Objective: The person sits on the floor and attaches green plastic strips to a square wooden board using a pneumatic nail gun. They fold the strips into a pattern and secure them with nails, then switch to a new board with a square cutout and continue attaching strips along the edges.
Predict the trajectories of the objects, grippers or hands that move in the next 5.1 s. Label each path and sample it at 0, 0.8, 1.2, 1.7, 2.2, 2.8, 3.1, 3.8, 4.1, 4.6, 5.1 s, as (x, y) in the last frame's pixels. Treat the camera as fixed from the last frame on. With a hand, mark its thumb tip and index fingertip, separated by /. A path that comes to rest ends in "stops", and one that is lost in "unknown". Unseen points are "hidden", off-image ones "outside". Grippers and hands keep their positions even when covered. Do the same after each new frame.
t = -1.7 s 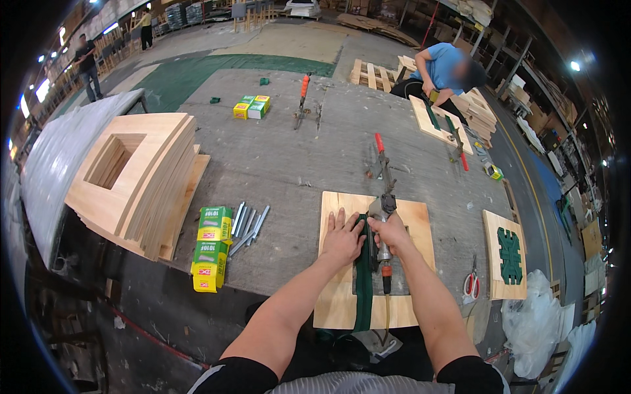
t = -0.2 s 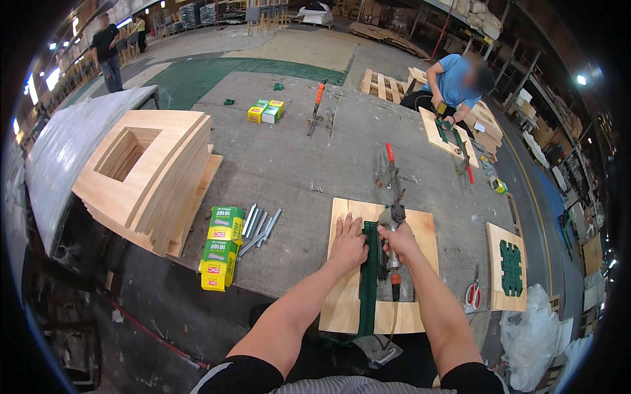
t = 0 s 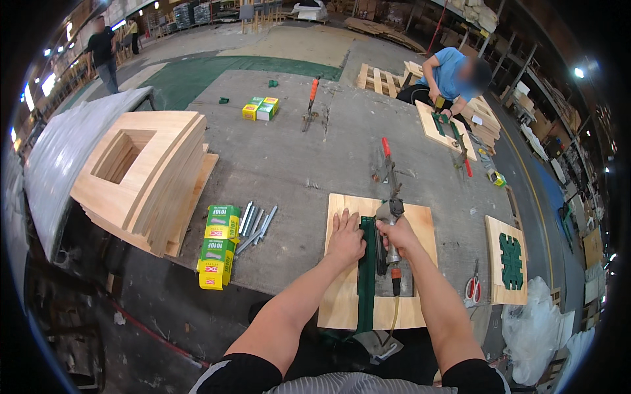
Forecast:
pneumatic nail gun: (390, 237) (432, 255) (436, 260) stops
green webbing strip: (366, 274) (353, 267) (353, 267) (363, 275) (359, 267) (358, 268) (357, 268) (355, 263) (347, 260) (353, 263) (360, 267)
left hand: (362, 241)/(361, 233) (342, 236)/(347, 224) (317, 330)/(313, 324) (368, 346)/(372, 348) (338, 339)/(347, 326) (347, 326)/(371, 307) (345, 325)/(369, 310) (342, 329)/(366, 316) (343, 358)/(353, 346) (358, 325)/(357, 314) (351, 320)/(354, 305)
right hand: (376, 222)/(380, 221) (437, 253)/(440, 252) (449, 290)/(449, 283) (385, 301)/(368, 302) (363, 313)/(355, 323) (357, 337)/(351, 347) (358, 343)/(352, 353) (345, 341)/(342, 350) (340, 328)/(340, 332) (345, 326)/(344, 319) (439, 264)/(445, 263)

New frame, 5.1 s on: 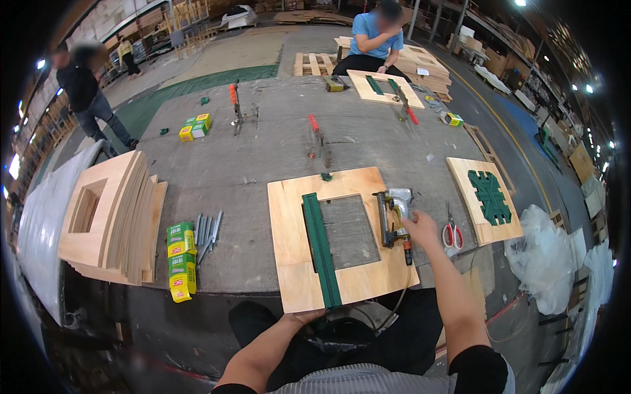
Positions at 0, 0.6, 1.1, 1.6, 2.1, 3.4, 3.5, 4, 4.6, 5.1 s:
pneumatic nail gun: (396, 216) (401, 239) (349, 301) (341, 306) (339, 307) (349, 302) (348, 301) (339, 301) (403, 240) (394, 227)
green webbing strip: (320, 244) (313, 239) (315, 240) (315, 241) (316, 240) (309, 239) (308, 239) (311, 237) (320, 237) (320, 237)
left hand: (325, 298)/(323, 283) (326, 295)/(326, 281) (328, 293)/(329, 278) (329, 296)/(334, 288) (330, 296)/(326, 286) (320, 242)/(326, 250) (320, 242)/(326, 250) (322, 242)/(328, 249) (315, 242)/(321, 249) (304, 244)/(310, 254)
right hand: (396, 217)/(404, 215) (390, 218)/(397, 219) (334, 290)/(338, 290) (327, 297)/(332, 293) (325, 297)/(330, 295) (332, 292)/(337, 292) (331, 292)/(336, 291) (324, 293)/(329, 289) (394, 217)/(389, 222) (416, 219)/(424, 221)

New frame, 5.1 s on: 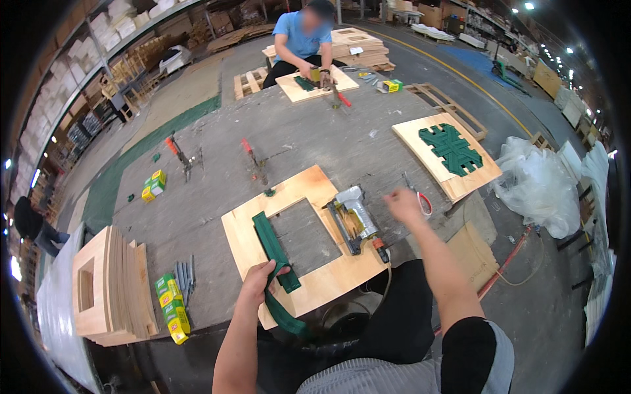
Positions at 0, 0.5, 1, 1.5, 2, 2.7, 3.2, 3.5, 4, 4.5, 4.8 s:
pneumatic nail gun: (354, 219) (354, 219) (354, 219) (354, 219) (354, 219) (353, 215) (376, 205) stops
red-handled scissors: (417, 196) (399, 197) (329, 275) (316, 277) (377, 206) (403, 203) stops
long green webbing strip: hidden hidden hidden hidden (288, 324) (279, 316) (281, 321) (275, 298) (302, 310) (325, 275) (339, 277)
left hand: (271, 261)/(281, 267) (269, 262)/(279, 268) (271, 267)/(281, 274) (276, 274)/(284, 280) (286, 325)/(293, 324) (276, 316)/(285, 316) (278, 322)/(285, 321) (266, 296)/(272, 289) (288, 287)/(276, 286) (317, 275)/(314, 270) (337, 287)/(335, 283)
right hand: (379, 200)/(390, 199) (404, 206)/(401, 184) (332, 287)/(328, 266) (324, 282)/(314, 269) (373, 218)/(377, 204) (356, 216)/(362, 208) (379, 203)/(386, 192) (319, 287)/(311, 269) (312, 333)/(305, 289) (339, 310)/(329, 305) (346, 273)/(340, 263)

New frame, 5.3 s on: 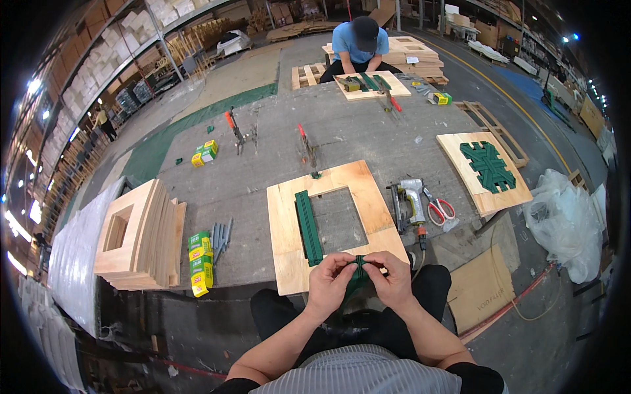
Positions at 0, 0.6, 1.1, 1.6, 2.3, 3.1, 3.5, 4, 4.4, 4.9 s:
pneumatic nail gun: (410, 204) (410, 204) (410, 204) (410, 204) (410, 204) (410, 204) (410, 204) (410, 204) (414, 207) (382, 182)
long green webbing strip: (358, 271) (364, 271) (372, 271) (364, 257) (353, 236) (353, 239) (354, 237) stops
left hand: (354, 266)/(353, 259) (360, 268)/(359, 261) (366, 266)/(365, 260) (361, 239)/(357, 236) (342, 202)/(338, 189) (343, 205)/(339, 190) (343, 201)/(339, 187) stops
right hand: (367, 266)/(368, 259) (372, 266)/(373, 260) (378, 265)/(379, 260) (369, 232)/(369, 229) (341, 185)/(343, 184) (342, 188)/(344, 187) (341, 185)/(344, 183) (388, 177)/(391, 178) (414, 203)/(424, 205) (373, 169)/(378, 171)

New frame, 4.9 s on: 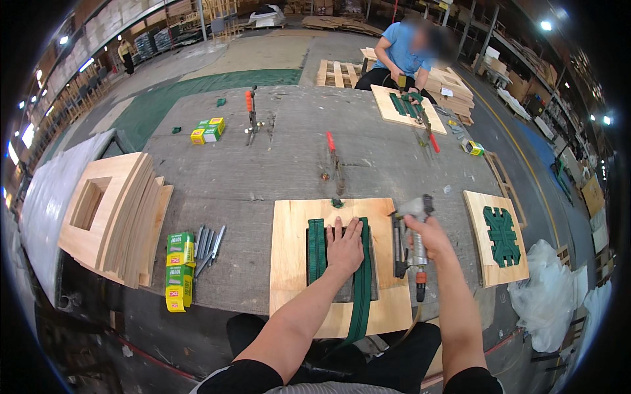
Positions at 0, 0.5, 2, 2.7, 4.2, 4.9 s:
pneumatic nail gun: (413, 239) (384, 237) (381, 238) (396, 236) (427, 248) (427, 248)
left hand: (361, 239)/(360, 220) (360, 240)/(359, 220) (358, 238)/(354, 228) (358, 235)/(348, 232) (353, 361)/(347, 359) (351, 329)/(374, 307)
right hand: (405, 218)/(407, 220) (367, 218)/(371, 218) (362, 221)/(368, 222) (384, 214)/(387, 216) (364, 314)/(354, 321) (360, 336)/(355, 343)

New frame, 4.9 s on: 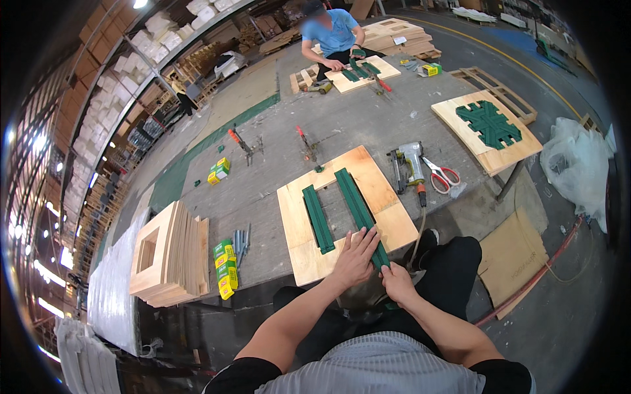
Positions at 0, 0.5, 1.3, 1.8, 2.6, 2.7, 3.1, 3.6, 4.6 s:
pneumatic nail gun: (409, 166) (409, 166) (409, 166) (409, 166) (409, 166) (409, 166) (419, 166) (407, 218) (385, 245)
long green webbing strip: (362, 214) (364, 211) (363, 210) (371, 209) (367, 211) (367, 212) (374, 208) stops
left hand: (372, 261)/(380, 231) (373, 260)/(384, 235) (376, 260)/(388, 239) (384, 284)/(397, 266) (397, 258)/(395, 249) (397, 259)/(394, 249) (402, 261)/(394, 243) (401, 256)/(395, 244) (391, 249)/(395, 243)
right hand: (384, 265)/(383, 275) (389, 269)/(387, 279) (395, 273)/(395, 284) (395, 269)/(399, 277) (405, 260)/(404, 266) (419, 213)/(422, 219) (421, 166)/(430, 164) (405, 211)/(411, 210) (380, 247)/(388, 239)

